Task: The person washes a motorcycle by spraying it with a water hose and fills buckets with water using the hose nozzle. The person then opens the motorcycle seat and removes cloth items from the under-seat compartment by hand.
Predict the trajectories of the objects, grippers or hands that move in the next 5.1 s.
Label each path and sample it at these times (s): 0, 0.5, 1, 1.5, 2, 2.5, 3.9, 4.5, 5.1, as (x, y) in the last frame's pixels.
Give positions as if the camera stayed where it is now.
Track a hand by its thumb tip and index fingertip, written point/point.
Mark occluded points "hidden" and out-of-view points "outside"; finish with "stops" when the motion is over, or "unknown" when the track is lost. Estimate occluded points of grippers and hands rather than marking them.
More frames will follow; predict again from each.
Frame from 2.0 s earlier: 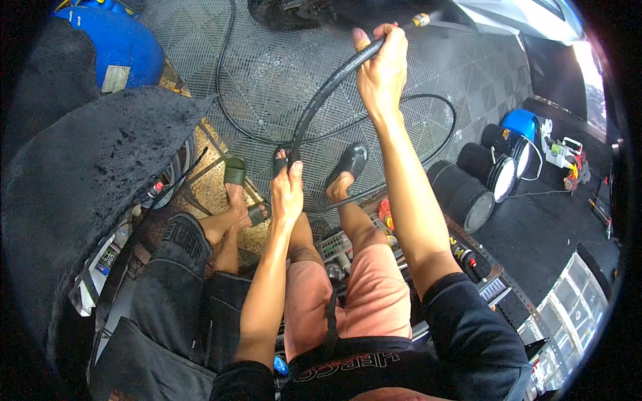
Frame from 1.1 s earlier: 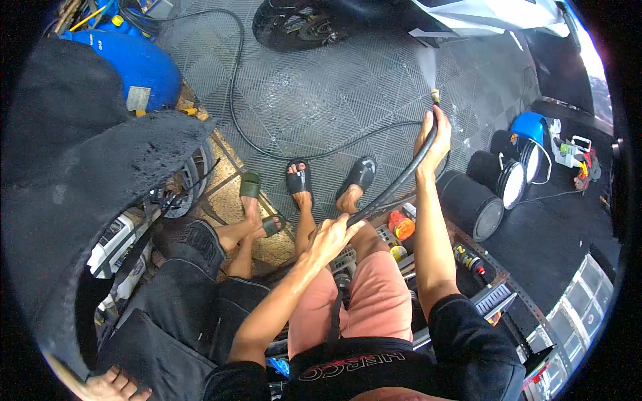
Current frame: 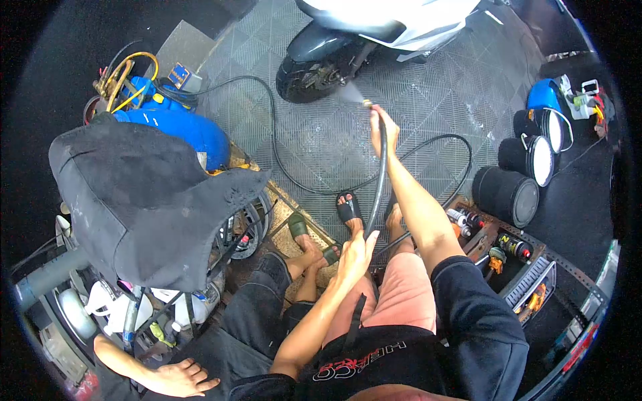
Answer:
black water hose with brass nozzle: (382, 170) (449, 183) hidden hidden hidden hidden hidden outside outside
left hand: (375, 232)/(367, 235) (428, 278)/(419, 267) (453, 299)/(454, 287) (496, 283)/(484, 268) (532, 184)/(506, 186) (127, 62)/(139, 64) outside outside outside
right hand: (374, 113)/(376, 106) (400, 71)/(387, 60) unknown

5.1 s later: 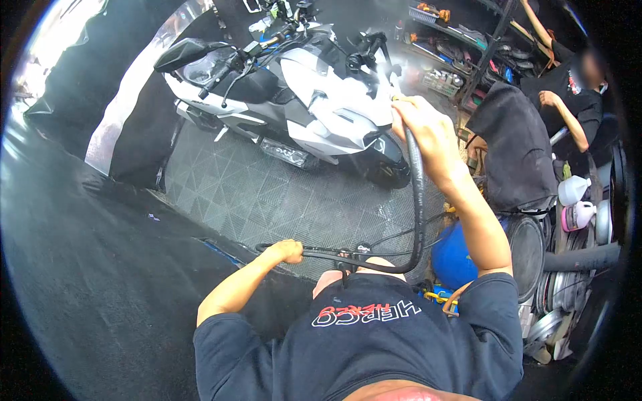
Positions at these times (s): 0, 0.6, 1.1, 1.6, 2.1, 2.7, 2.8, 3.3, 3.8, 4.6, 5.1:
black water hose with brass nozzle: (419, 211) (468, 202) (462, 209) (467, 228) (428, 244) (372, 240) (356, 243) (315, 220) (329, 222) (323, 216) (290, 222)
left hand: (299, 258)/(296, 253) (317, 259)/(310, 253) (315, 259)/(306, 255) (306, 257)/(298, 253) (289, 251)/(280, 247) (254, 203)/(249, 198) (244, 198)/(240, 193) (213, 181)/(207, 176) (227, 184)/(221, 178) (227, 184)/(228, 178) (212, 174)/(216, 173)
right hand: (396, 125)/(394, 108) (449, 115)/(454, 96) (452, 105)/(448, 99) (472, 157)/(465, 154) (447, 172)/(445, 168) (424, 189)/(424, 186) (412, 193)/(411, 191) (373, 195)/(374, 194) (391, 209)/(390, 209) (377, 186)/(374, 184) (343, 194)/(342, 193)

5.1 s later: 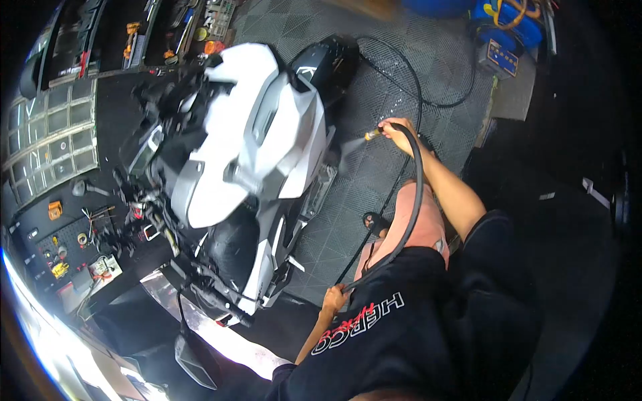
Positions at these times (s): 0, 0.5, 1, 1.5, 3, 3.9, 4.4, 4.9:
black water hose with brass nozzle: (417, 200) (405, 284) (398, 293) (391, 325) (336, 329) (308, 372) (300, 356) (222, 373)
motorcycle handlebar with mirrors: (160, 219) (160, 219) (160, 219) (160, 219) (160, 219) (151, 232) (151, 244) (151, 244)
left hand: (346, 293)/(343, 287) (325, 301)/(327, 295) (328, 297)/(330, 290) (332, 295)/(333, 290) (340, 302)/(338, 295) (212, 306)/(196, 275) (312, 342)/(331, 344) (254, 369)/(267, 366)
right hand: (383, 124)/(380, 125) (345, 265)/(345, 252) (315, 311)/(317, 298) (268, 367)/(264, 361) (249, 376)/(240, 377) (272, 357)/(263, 358) (257, 355)/(246, 356) (178, 364)/(176, 363)

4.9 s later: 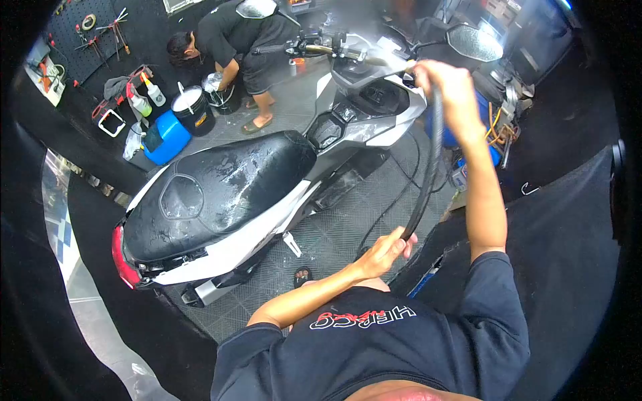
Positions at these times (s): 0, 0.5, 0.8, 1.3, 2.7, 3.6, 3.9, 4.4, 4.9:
black water hose with brass nozzle: (432, 165) (561, 173) (599, 260) (422, 229) (365, 230) (393, 216) (397, 216) (385, 218) (412, 225)
left hand: (403, 239)/(411, 244) (436, 279)/(447, 252) (468, 310)/(487, 289) (353, 293)/(351, 289) (303, 307)/(303, 304) (328, 290)/(319, 296) (339, 290)/(329, 299) (337, 296)/(327, 306) (345, 297)/(331, 307)
right hand: (420, 79)/(421, 76) (524, 8)/(518, 8) (559, 65)/(555, 64) (404, 127)/(405, 112) (362, 160)/(363, 153) (412, 150)/(414, 145) (409, 151)/(410, 146) (395, 163)/(396, 157) (411, 173)/(409, 169)

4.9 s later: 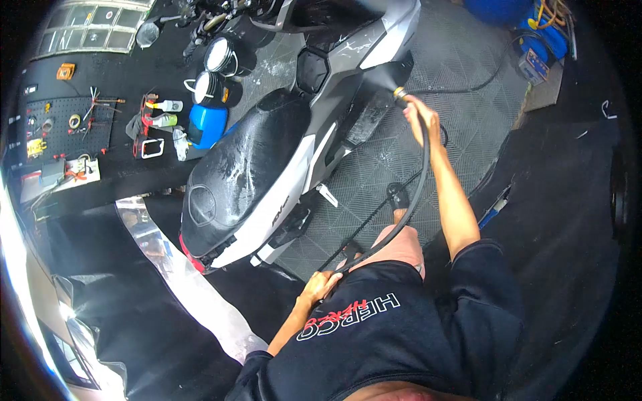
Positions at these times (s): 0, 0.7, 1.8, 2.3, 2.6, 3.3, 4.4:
black water hose with brass nozzle: (421, 185) (345, 231) (330, 227) (350, 211) (345, 245) (298, 299) (290, 328)
left hand: (340, 275)/(334, 280) (301, 291)/(303, 293) (296, 294)/(299, 300) (307, 285)/(308, 293) (295, 302)/(297, 304) (270, 320)/(272, 320) (266, 350)/(269, 346)
right hand: (410, 106)/(408, 99) (315, 159)/(310, 152) (342, 153)/(347, 162) (364, 133)/(368, 125) (332, 178)/(331, 174) (281, 267)/(282, 260) (251, 269)/(257, 260)

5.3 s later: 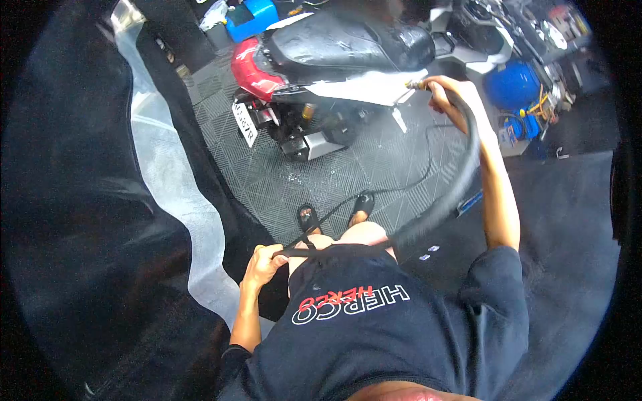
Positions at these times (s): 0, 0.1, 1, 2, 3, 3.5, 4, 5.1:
black water hose with brass nozzle: (467, 175) (477, 183) (404, 182) (221, 204) (237, 253) (225, 273) (213, 290) (237, 242)
left hand: (289, 256)/(277, 258) (287, 260)/(275, 259) (303, 276)/(305, 261) (256, 264)/(261, 271) (278, 300)/(290, 298) (272, 302)/(285, 297) (267, 307)/(280, 298) (271, 296)/(284, 291)
right hand: (431, 85)/(426, 83) (420, 82)/(415, 82) (249, 59)/(263, 49) (234, 149)/(244, 144) (247, 160)/(250, 154) (218, 169)/(220, 163) (218, 194)/(224, 185) (268, 172)/(273, 165)

